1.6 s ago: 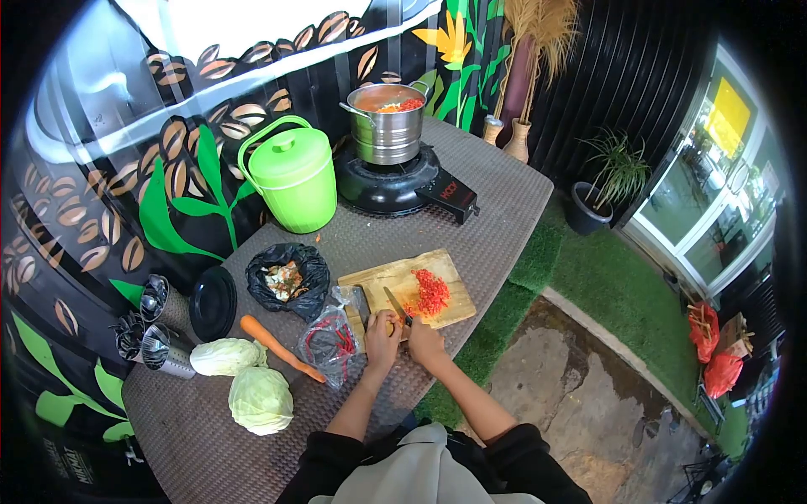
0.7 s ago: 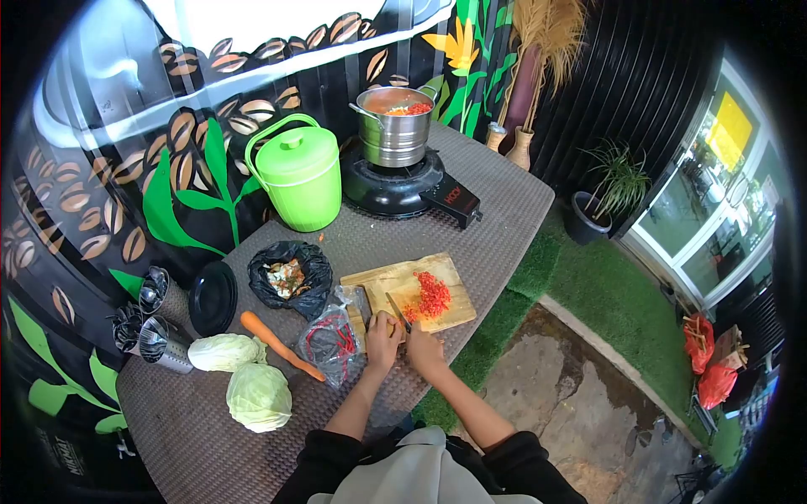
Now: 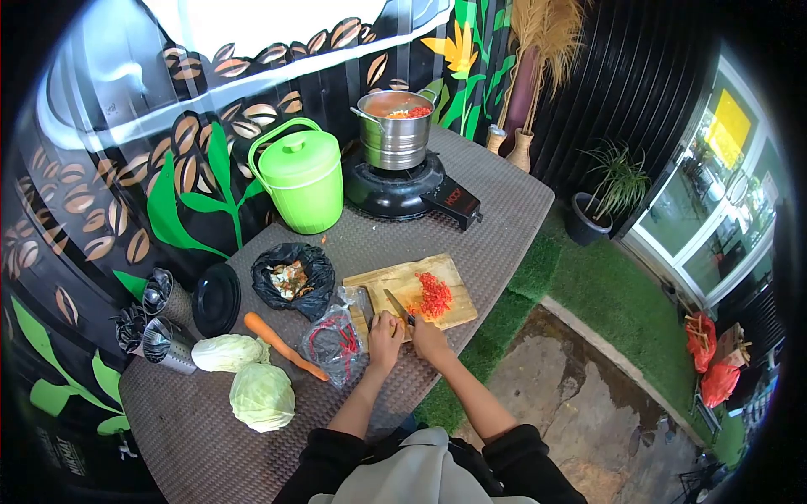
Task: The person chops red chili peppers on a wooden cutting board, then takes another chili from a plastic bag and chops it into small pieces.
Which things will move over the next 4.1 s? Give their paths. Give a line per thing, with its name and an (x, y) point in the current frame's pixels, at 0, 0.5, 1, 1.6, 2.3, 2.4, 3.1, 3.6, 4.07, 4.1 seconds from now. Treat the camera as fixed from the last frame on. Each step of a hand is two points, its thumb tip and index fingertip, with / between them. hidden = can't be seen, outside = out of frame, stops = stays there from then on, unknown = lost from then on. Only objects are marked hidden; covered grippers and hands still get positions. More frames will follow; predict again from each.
black-handled kitchen knife: (402, 311) (404, 320) (400, 312) (393, 312) (392, 313) (394, 315) (418, 313) (429, 315) (429, 302) (429, 300)
red chili pepper: (397, 323) (398, 324) (379, 320) hidden hidden hidden hidden hidden hidden hidden
red chili pepper: hidden hidden hidden hidden hidden hidden (367, 329) (396, 325) (402, 318) (402, 318)
left hand: (399, 324)/(392, 323) (398, 324)/(391, 323) (386, 319)/(375, 320) (318, 293)/(313, 289) (345, 352)/(337, 346) (345, 355)/(339, 346) (373, 328)/(365, 310) (403, 325)/(399, 310) (409, 315)/(407, 306) (409, 315)/(407, 307)
right hand: (415, 331)/(420, 327) (408, 338)/(419, 337) (404, 332)/(416, 330) (398, 332)/(409, 326) (404, 341)/(405, 327) (405, 340)/(407, 326) (433, 328)/(438, 325) (440, 332)/(447, 326) (436, 319)/(445, 314) (436, 318)/(445, 312)

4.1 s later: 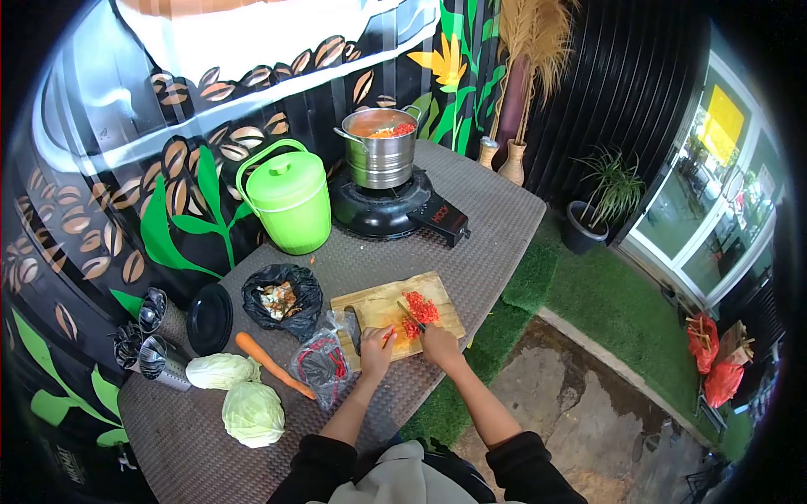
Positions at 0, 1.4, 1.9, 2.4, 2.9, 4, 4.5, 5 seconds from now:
right hand: (421, 337)/(431, 331) (412, 344)/(422, 344) (412, 337)/(420, 338) (406, 339)/(417, 333) (404, 343)/(414, 342) (418, 333)/(427, 331) (420, 330)/(430, 329) (418, 344)/(426, 341)

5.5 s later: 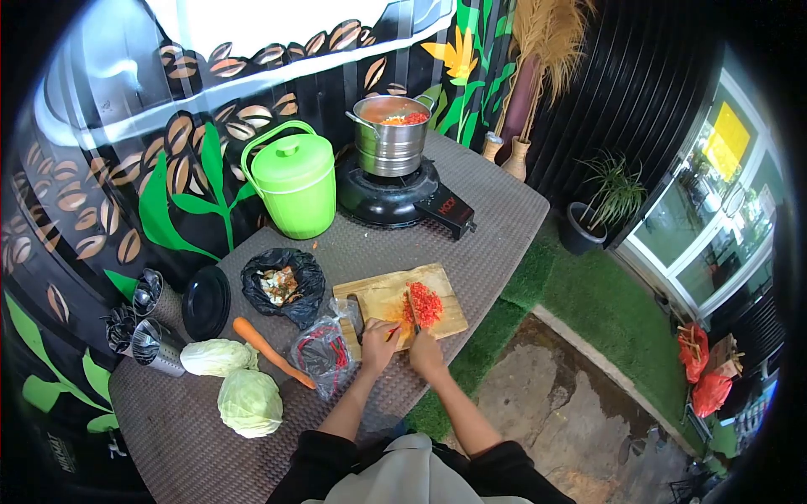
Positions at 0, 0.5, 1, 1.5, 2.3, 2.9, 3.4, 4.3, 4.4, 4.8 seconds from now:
right hand: (413, 337)/(422, 336) (411, 338)/(418, 339) (425, 331)/(433, 338) (429, 331)/(437, 335) (417, 342)/(428, 339) stops

